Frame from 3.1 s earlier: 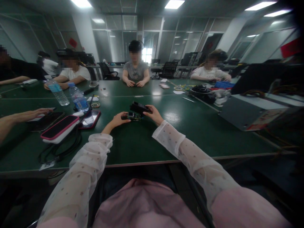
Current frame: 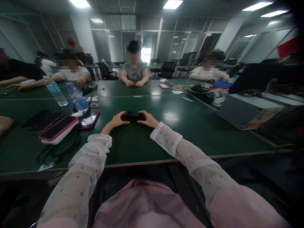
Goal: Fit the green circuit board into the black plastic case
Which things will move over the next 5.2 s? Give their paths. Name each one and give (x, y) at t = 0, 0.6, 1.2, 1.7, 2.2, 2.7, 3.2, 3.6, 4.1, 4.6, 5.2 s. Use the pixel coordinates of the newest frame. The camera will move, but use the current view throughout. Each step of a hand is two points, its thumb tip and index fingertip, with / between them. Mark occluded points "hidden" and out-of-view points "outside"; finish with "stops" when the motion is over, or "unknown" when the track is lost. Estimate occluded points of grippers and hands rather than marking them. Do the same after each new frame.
black plastic case cover: (135, 116) (135, 116) (135, 115) (136, 111) (136, 109) (138, 104) (151, 101) (151, 103) (151, 103) (151, 103) (138, 103)
left hand: (129, 122)/(127, 112) (130, 120)/(127, 113) (130, 120)/(128, 114) (131, 116)/(129, 110) (130, 114)/(129, 108) stops
right hand: (138, 122)/(138, 113) (139, 121)/(138, 112) (139, 121)/(138, 112) (139, 115)/(138, 108) (139, 113)/(139, 106) (140, 108)/(142, 101) (150, 104)/(155, 101) (151, 106)/(156, 100) (151, 105)/(155, 101) (151, 104)/(155, 101) (141, 107)/(142, 100)

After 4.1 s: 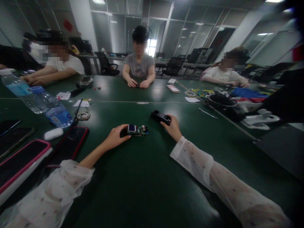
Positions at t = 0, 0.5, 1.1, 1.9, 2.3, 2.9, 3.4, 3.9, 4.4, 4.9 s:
black plastic case cover: (161, 118) (161, 118) (144, 123) (141, 128) stops
right hand: (162, 121)/(167, 115) (161, 121)/(167, 116) (149, 130)/(151, 119) (146, 135)/(147, 122) stops

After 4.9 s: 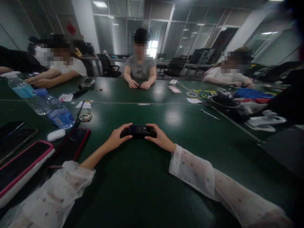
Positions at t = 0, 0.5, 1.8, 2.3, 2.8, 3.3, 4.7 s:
black plastic case cover: (142, 131) (142, 131) (142, 131) (143, 129) (153, 120) (152, 124) (140, 131)
right hand: (146, 138)/(146, 125) (146, 139)/(146, 125) (146, 138)/(145, 125) (146, 136)/(147, 124) (154, 126)/(160, 118) (154, 129)/(158, 119) (146, 137)/(144, 124)

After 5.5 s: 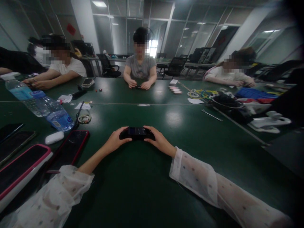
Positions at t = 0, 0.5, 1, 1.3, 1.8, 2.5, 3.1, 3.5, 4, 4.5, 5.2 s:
black plastic case cover: (141, 133) (141, 133) (141, 133) (143, 130) (153, 123) (151, 125) (142, 129) (141, 131) (140, 133) stops
right hand: (146, 139)/(144, 127) (146, 140)/(145, 126) (146, 140)/(146, 126) (147, 137)/(148, 125) (155, 128)/(159, 121) (153, 130)/(157, 121) (149, 136)/(149, 123) (147, 138)/(146, 124) (145, 140)/(144, 127) stops

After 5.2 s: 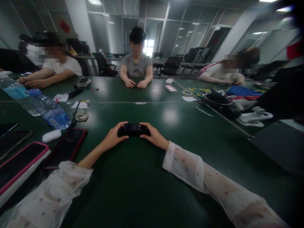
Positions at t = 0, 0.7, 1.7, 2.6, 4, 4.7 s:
black plastic case cover: (137, 130) (137, 129) (137, 129) (137, 129) (152, 119) (153, 120)
right hand: (142, 136)/(140, 124) (142, 136)/(140, 123) (141, 136)/(140, 124) (141, 135)/(141, 124) (153, 125)/(159, 118) (153, 124)/(160, 117)

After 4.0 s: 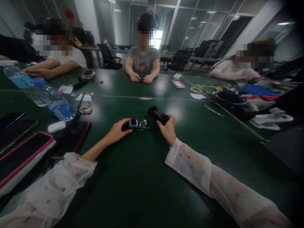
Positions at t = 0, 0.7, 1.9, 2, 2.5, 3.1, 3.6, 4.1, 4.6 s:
black plastic case cover: (158, 115) (159, 117) (143, 121) (143, 121) (141, 124) stops
right hand: (159, 121)/(165, 115) (158, 121)/(166, 114) (149, 128)/(148, 115) (148, 128)/(148, 115) (146, 132)/(145, 119) (147, 130)/(148, 117) (149, 127)/(149, 123) (149, 127)/(149, 123) (148, 128)/(150, 115)

